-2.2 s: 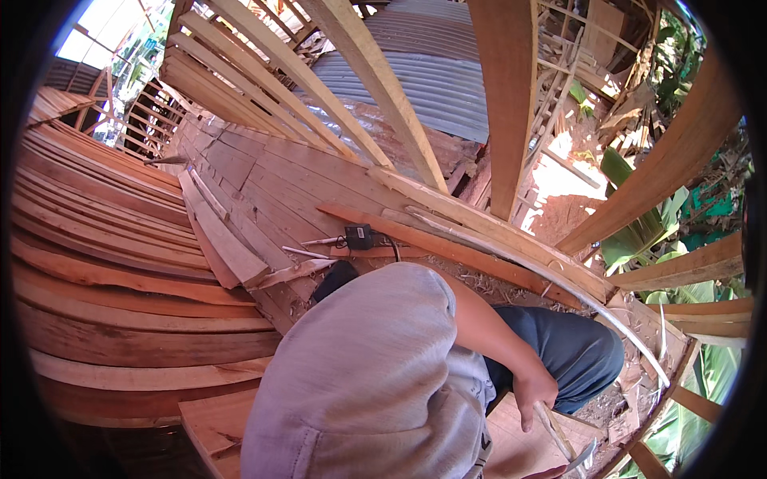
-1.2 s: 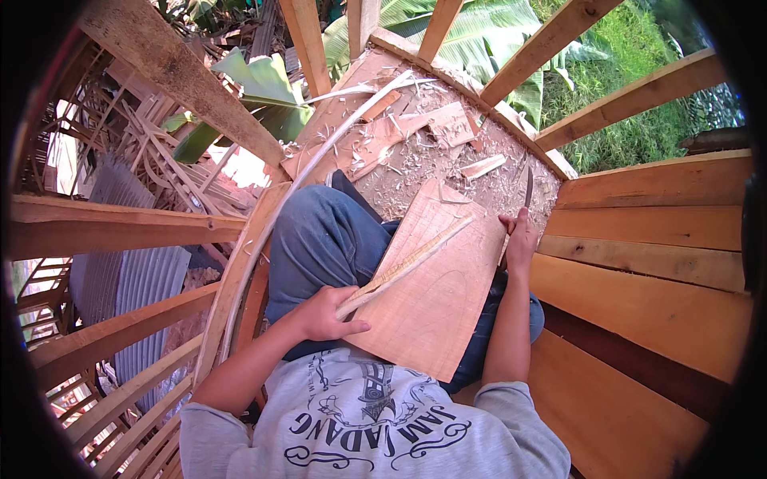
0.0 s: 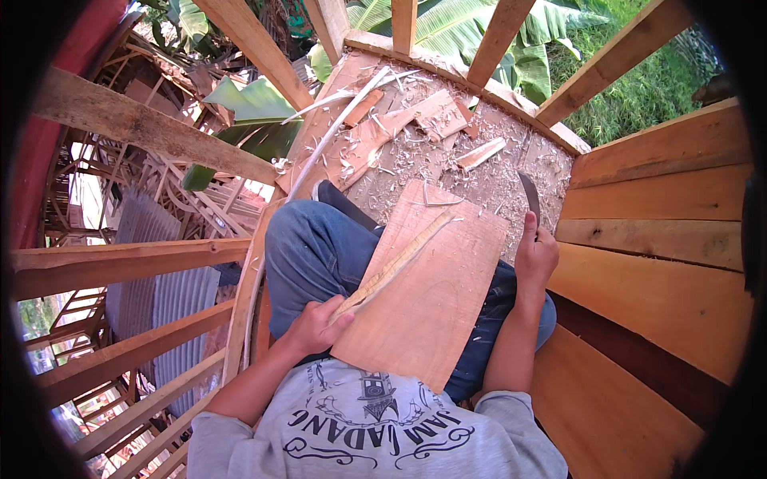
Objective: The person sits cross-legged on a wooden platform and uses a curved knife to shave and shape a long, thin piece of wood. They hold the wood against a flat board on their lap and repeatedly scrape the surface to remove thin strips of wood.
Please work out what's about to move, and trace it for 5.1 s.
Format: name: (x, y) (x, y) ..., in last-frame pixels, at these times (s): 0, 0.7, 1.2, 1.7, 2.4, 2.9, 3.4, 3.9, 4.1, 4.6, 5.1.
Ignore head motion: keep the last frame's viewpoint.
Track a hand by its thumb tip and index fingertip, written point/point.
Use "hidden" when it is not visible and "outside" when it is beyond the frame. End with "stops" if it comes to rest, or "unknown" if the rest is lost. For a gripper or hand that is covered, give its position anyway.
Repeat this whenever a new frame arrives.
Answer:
curved knife: (532, 204) (447, 234) (449, 237) (518, 214) (454, 230) (438, 253) (463, 234) (454, 232) (568, 202) (449, 230) (579, 211)
left hand: (352, 317)/(345, 313) (353, 317)/(344, 314) (355, 315)/(345, 317) (354, 319)/(348, 315) (358, 339)/(351, 312) (355, 340)/(352, 309) (358, 341)/(353, 312) (359, 335)/(351, 312) (360, 334)/(350, 315) (359, 328)/(347, 315) (357, 326)/(348, 311)
right hand: (517, 218)/(520, 247) (450, 246)/(473, 258) (456, 247)/(478, 263) (507, 228)/(516, 252) (473, 233)/(490, 252) (438, 260)/(467, 267) (467, 244)/(485, 258) (454, 243)/(480, 257) (546, 218)/(542, 250) (448, 246)/(474, 262) (556, 228)/(557, 264)

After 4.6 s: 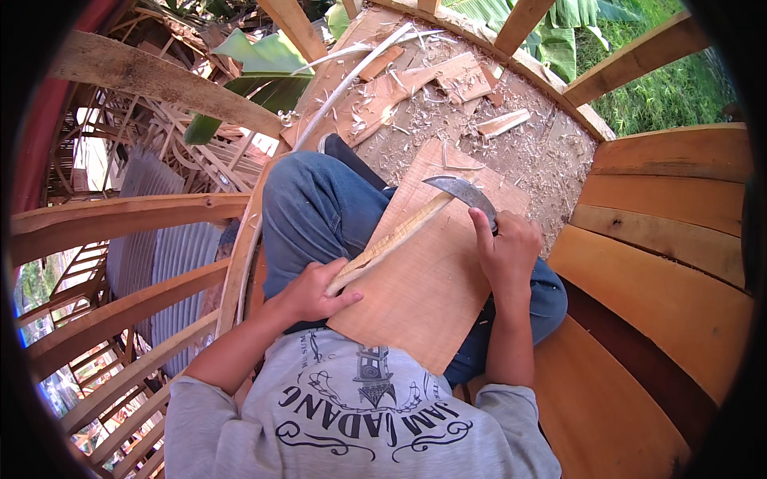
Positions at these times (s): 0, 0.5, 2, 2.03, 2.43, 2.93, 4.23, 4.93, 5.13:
long thin wooden stick: (386, 245) (392, 242) (367, 232) (365, 232) (379, 233) (389, 265) (384, 261) (374, 254) (375, 253)
curved knife: (471, 196) (613, 197) (580, 285) (572, 283) (495, 286) (448, 274) (551, 198) (435, 221) (436, 218)
left hand: (362, 295)/(350, 279) (359, 293)/(351, 276) (358, 277)/(351, 248) (354, 276)/(346, 248) (356, 269)/(345, 250) (360, 310)/(350, 294) (355, 295)/(333, 294) (355, 287)/(333, 291) (356, 286)/(334, 290)
right hand: (468, 214)/(494, 235) (588, 210)/(582, 250) (573, 285)/(536, 325) (562, 284)/(527, 324) (481, 298)/(468, 325) (435, 288)/(460, 313) (530, 211)/(536, 257) (417, 237)/(464, 261) (422, 231)/(469, 256)

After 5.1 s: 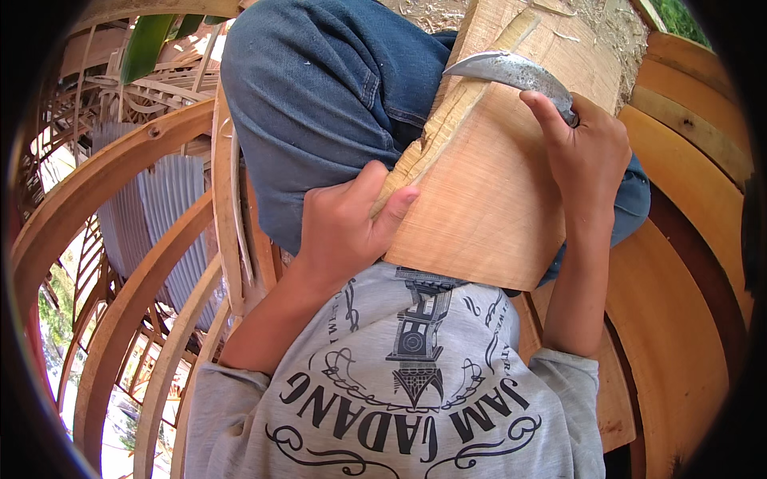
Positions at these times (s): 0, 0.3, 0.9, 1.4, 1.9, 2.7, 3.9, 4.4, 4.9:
long thin wooden stick: (437, 132) (452, 133) (439, 125) (456, 135) (433, 129) (456, 139) (433, 126) (425, 127) (419, 125)
curved knife: (527, 75) (657, 49) (524, 77) (653, 57) (494, 109) (609, 22) (530, 58) (508, 86) (529, 49)
left hand: (416, 190)/(378, 201) (418, 196)/(383, 201) (411, 188)/(380, 195) (418, 197)/(385, 201) (410, 188)/(379, 195) (416, 198)/(383, 204) (417, 204)/(392, 185) (410, 206)/(403, 172) (415, 217)/(404, 166)
right hand: (516, 94)/(570, 135) (642, 63)/(643, 126) (513, 97)/(566, 136) (634, 68)/(633, 126) (488, 128)/(544, 159) (607, 58)/(620, 107) (528, 60)/(577, 109) (513, 103)/(565, 144) (507, 68)/(574, 109)

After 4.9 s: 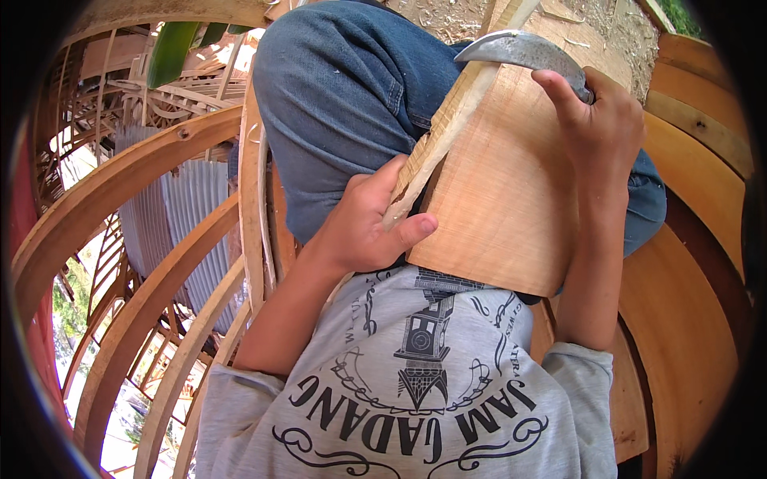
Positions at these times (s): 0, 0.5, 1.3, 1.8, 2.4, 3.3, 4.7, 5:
long thin wooden stick: (441, 132) (449, 134) (453, 140) (432, 140) (425, 141) (521, 168) (413, 151) (451, 211)
curved knife: (542, 56) (697, 53) (683, 86) (659, 124) (660, 133) (645, 100) (650, 74) (659, 77)
left hand: (438, 219)/(427, 171) (433, 223)/(421, 186) (435, 227)/(420, 183) (426, 214)/(421, 170) (435, 201)/(424, 159) (509, 219)/(488, 200) (412, 225)/(373, 237) (478, 288)/(420, 283)
right hand: (521, 76)/(587, 113) (687, 67)/(678, 121) (675, 101)/(660, 145) (634, 134)/(630, 142) (642, 142)/(632, 138) (651, 129)/(641, 176) (631, 72)/(623, 82) (634, 72)/(629, 84)

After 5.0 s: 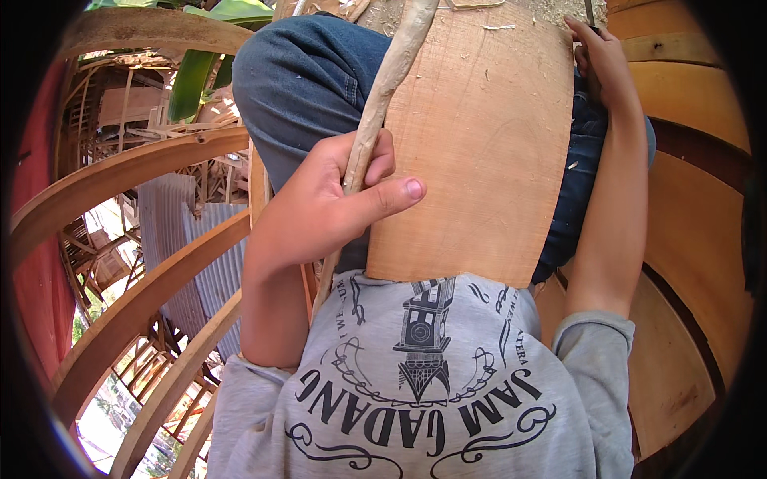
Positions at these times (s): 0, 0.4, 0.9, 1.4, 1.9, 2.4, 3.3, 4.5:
long thin wooden stick: (374, 114) (430, 150) (522, 86) (476, 109) (454, 95) (456, 78) (477, 88) (499, 80)
curved knife: (591, 17) (606, 32) (614, 24) (624, 42) (595, 86) (493, 53) (570, 10) (534, 66)
left hand: (422, 187)/(367, 190) (478, 87)/(464, 133) (564, 106)/(545, 98) (400, 184)/(393, 133) (416, 161)/(407, 149) (489, 93)/(465, 67) (487, 144)/(476, 135) (505, 160)/(490, 151)
right hand: (566, 21)/(572, 37) (589, 23)/(585, 40) (597, 23)/(587, 44) (605, 40)/(600, 48) (608, 24)/(587, 35) (497, 73)/(539, 88) (578, 23)/(585, 67) (522, 71)/(571, 90)

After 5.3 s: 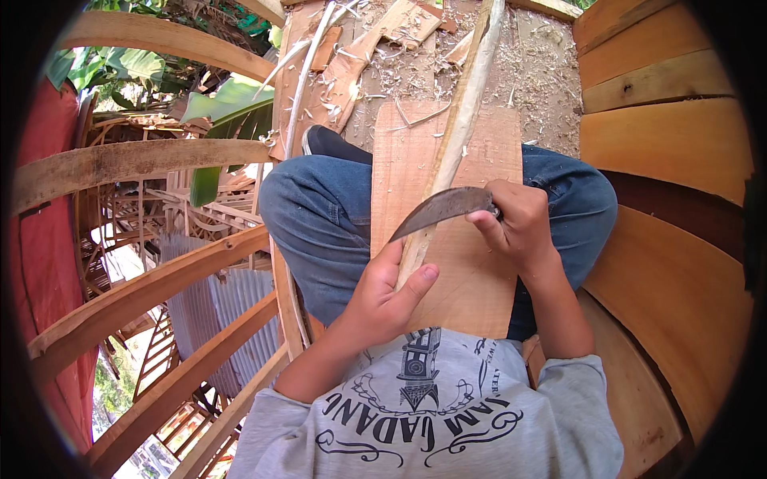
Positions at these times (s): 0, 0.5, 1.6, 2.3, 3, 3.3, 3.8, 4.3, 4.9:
long thin wooden stick: (446, 168) (458, 161) (481, 164) (484, 181) (463, 156) (480, 165) (489, 167) (473, 146) (464, 147)
curved knife: (455, 204) (463, 196) (485, 199) (516, 169) (474, 188) (473, 213) (482, 206) (469, 182) (433, 231)
left hand: (431, 268)/(434, 243) (424, 298)/(423, 278) (430, 307)/(421, 288) (425, 315)/(427, 288) (413, 306)/(416, 275) (424, 306)/(422, 283) (426, 306)/(420, 288) (412, 302)/(414, 274) (425, 300)/(423, 280)
right hand: (456, 221)/(491, 211) (459, 224)/(484, 213) (469, 227)/(481, 216) (526, 190)/(515, 207) (470, 223)/(474, 212) (468, 230)/(477, 221) (463, 235)/(475, 214) (456, 217)/(474, 212) (445, 236)/(460, 219)

